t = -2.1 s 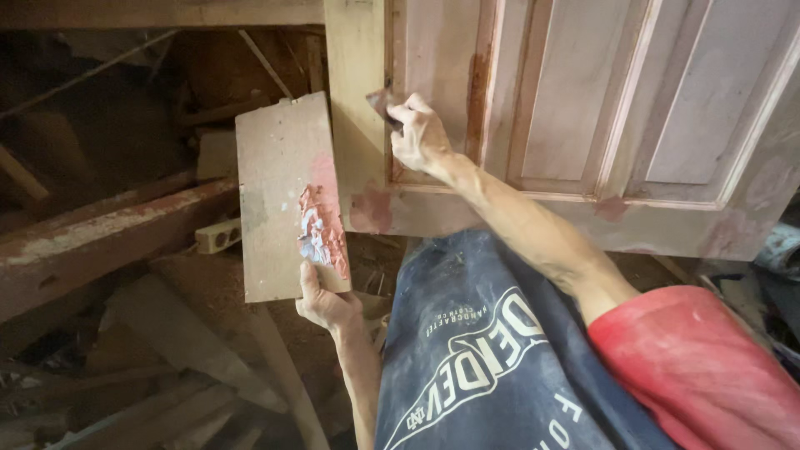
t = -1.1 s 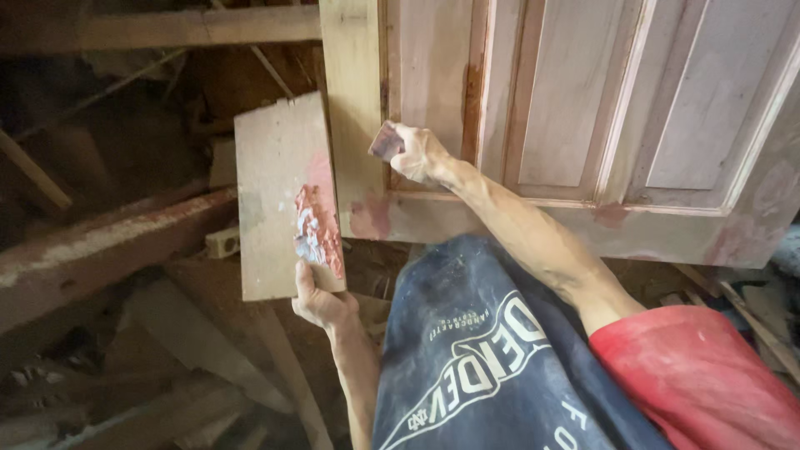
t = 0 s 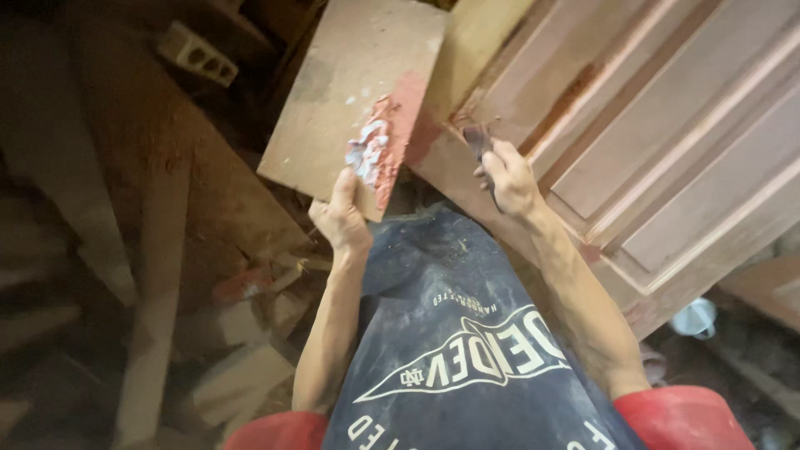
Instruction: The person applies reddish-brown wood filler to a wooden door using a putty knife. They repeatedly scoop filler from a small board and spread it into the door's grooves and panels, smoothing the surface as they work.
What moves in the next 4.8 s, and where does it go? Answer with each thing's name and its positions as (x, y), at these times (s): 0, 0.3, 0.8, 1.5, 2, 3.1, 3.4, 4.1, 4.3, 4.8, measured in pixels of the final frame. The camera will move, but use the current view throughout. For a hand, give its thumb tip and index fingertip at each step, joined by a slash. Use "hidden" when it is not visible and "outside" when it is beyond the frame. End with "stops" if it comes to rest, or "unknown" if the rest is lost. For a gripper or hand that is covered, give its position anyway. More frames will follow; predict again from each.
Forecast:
small wooden board with filler: (356, 105) (356, 108) (354, 110) (335, 130) (335, 140) (341, 130) (345, 124) (351, 113) (351, 115) (343, 96)
putty knife: (481, 149) (442, 173) (431, 186) (472, 125) (470, 128) (473, 128) (469, 140) (468, 158) (475, 147) (470, 150)
right hand: (484, 154)/(476, 144) (448, 194)/(438, 168) (445, 206)/(434, 188) (478, 142)/(474, 120) (471, 143)/(466, 123) (479, 129)/(471, 117) (478, 136)/(487, 85) (469, 157)/(459, 108) (479, 145)/(467, 111) (484, 156)/(467, 97)

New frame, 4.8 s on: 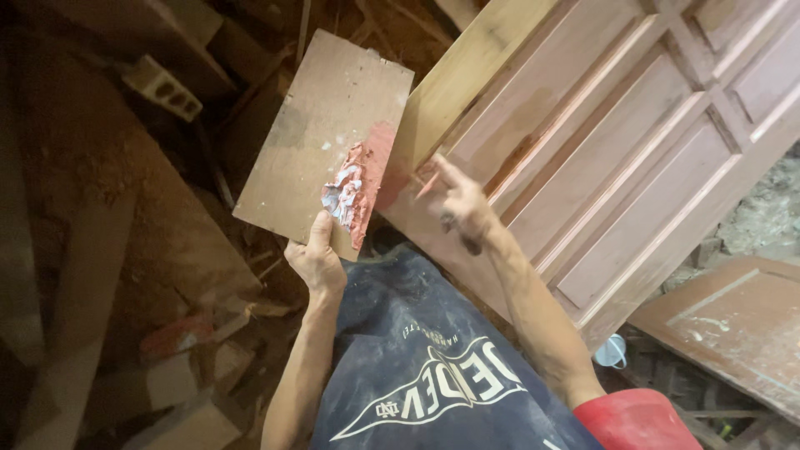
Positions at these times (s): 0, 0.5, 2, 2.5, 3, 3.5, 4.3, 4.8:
small wooden board with filler: (328, 145) (355, 124) (340, 112) (299, 116) (300, 134) (295, 129) (287, 128) (288, 130)
putty knife: (439, 202) (388, 231) (393, 178) (443, 161) (503, 54) (498, 63) (507, 45) (521, 25)
left hand: (321, 215)/(319, 206) (329, 189)/(329, 180) (323, 193)/(329, 187) (292, 191)/(296, 185) (288, 204)/(291, 196) (284, 205)/(290, 197) stops
right hand: (451, 208)/(437, 156) (400, 245)/(392, 188) (408, 197)/(397, 184) (465, 175)/(430, 164) (497, 92)/(495, 72) (499, 84)/(480, 67) (514, 62)/(500, 43) (519, 29)/(511, 24)

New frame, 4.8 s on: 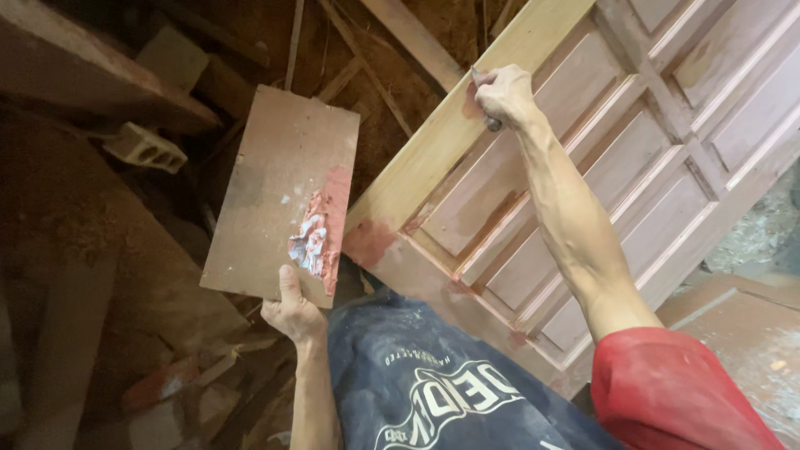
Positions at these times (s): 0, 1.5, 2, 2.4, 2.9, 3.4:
small wooden board with filler: (285, 196) (282, 225) (286, 223) (283, 221) (291, 196) (398, 176)
putty knife: (481, 87) (448, 171) (456, 162) (435, 197) (392, 191) (433, 245)
left hand: (282, 268)/(288, 262) (288, 280)/(289, 273) (291, 282)/(291, 274) (288, 280)/(286, 272) (282, 254)/(283, 244) (361, 231)/(367, 223)
right hand: (480, 91)/(472, 87) (458, 187)/(447, 172) (458, 164)/(447, 157) (441, 199)/(429, 188) (399, 207)/(395, 191) (428, 257)/(433, 243)

